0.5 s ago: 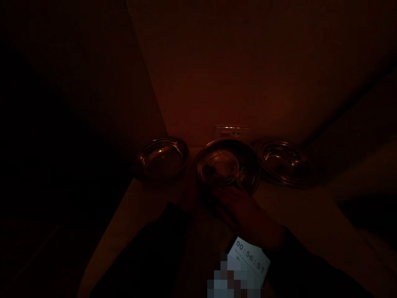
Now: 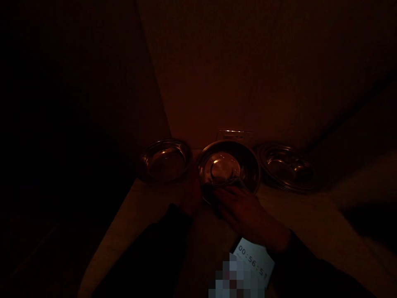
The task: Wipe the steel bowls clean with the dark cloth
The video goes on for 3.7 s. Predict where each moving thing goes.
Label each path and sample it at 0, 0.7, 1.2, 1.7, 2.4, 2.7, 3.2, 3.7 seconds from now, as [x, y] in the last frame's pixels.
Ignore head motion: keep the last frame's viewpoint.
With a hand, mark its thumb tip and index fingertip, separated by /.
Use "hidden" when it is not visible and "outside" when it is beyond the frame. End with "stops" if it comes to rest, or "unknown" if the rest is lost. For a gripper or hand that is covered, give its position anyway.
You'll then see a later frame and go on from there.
dark cloth: [216, 194] [218, 194] [211, 176] [218, 191] [217, 194] [217, 193] [214, 183] [216, 183]
right hand: [219, 206]/[209, 194] [222, 210]/[212, 200] [209, 187]/[200, 172] [219, 203]/[211, 203] [222, 204]/[215, 207] [226, 204]/[218, 208] [216, 193]/[203, 189] [220, 192]/[210, 191]

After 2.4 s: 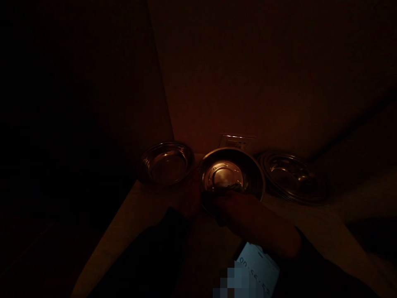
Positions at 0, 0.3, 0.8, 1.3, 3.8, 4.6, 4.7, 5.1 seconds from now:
dark cloth: [218, 201] [218, 199] [216, 189] [218, 190] [227, 174] [232, 170] [233, 170] [228, 175]
left hand: [197, 170]/[205, 167] [196, 168]/[207, 167] [193, 171]/[204, 168] [194, 170]/[205, 170] [199, 178]/[204, 170] [198, 172]/[205, 168] [199, 171]/[207, 168] [196, 169]/[205, 168]
right hand: [224, 212]/[216, 215] [228, 212]/[219, 216] [217, 200]/[204, 195] [222, 199]/[211, 197] [216, 190]/[205, 179] [219, 184]/[210, 170] [223, 181]/[215, 167] [233, 184]/[225, 169]

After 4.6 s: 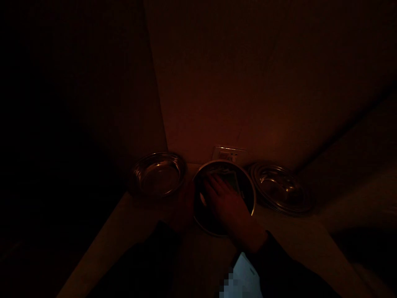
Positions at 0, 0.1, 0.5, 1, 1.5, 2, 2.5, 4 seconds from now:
dark cloth: [225, 182] [226, 182] [220, 187] [218, 191] [223, 182] [210, 201] [221, 185] [209, 213]
right hand: [212, 196]/[203, 182] [215, 193]/[208, 178] [226, 196]/[217, 181] [206, 213]/[193, 202] [224, 195]/[210, 180] [213, 216]/[194, 211] [219, 197]/[206, 182] [204, 236]/[192, 214]

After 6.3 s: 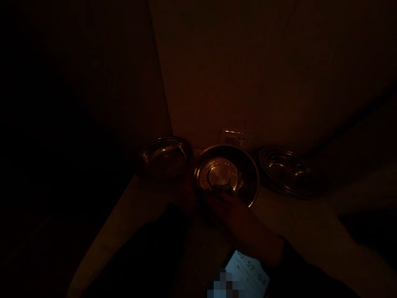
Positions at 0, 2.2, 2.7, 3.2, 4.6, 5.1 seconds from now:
left hand: [196, 168]/[200, 161] [192, 166]/[198, 158] [189, 159]/[201, 161] [198, 168]/[210, 163] [193, 169]/[203, 164] [192, 169]/[203, 164]
right hand: [210, 215]/[200, 199] [214, 220]/[203, 201] [218, 216]/[207, 199] [212, 215]/[204, 193] [219, 214]/[207, 203] [215, 214]/[205, 201]

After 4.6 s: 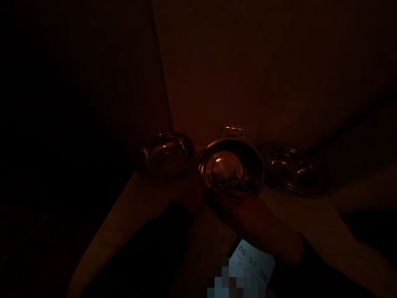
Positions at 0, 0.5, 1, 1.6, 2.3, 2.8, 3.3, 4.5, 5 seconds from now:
dark cloth: [220, 196] [217, 196] [217, 196] [218, 197] [218, 193] [211, 197] [210, 194] [214, 198] [213, 192]
left hand: [195, 166]/[205, 161] [194, 165]/[205, 160] [193, 165]/[203, 159] [194, 160]/[206, 158] [198, 159]/[206, 162] [194, 161]/[213, 164] [193, 163]/[206, 162] [194, 163]/[202, 158] [190, 163]/[201, 157]
right hand: [221, 211]/[209, 200] [217, 211]/[206, 197] [218, 213]/[207, 197] [220, 212]/[213, 197] [220, 214]/[207, 191] [218, 212]/[205, 188] [211, 212]/[202, 188] [216, 213]/[210, 195] [209, 212]/[204, 189]

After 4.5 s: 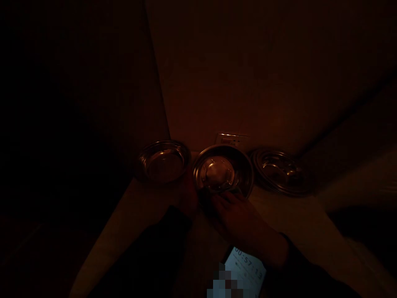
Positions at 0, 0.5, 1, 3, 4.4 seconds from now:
right hand: [213, 216]/[207, 199] [206, 215]/[201, 193] [216, 215]/[207, 199] [213, 210]/[201, 198] [209, 214]/[200, 198]

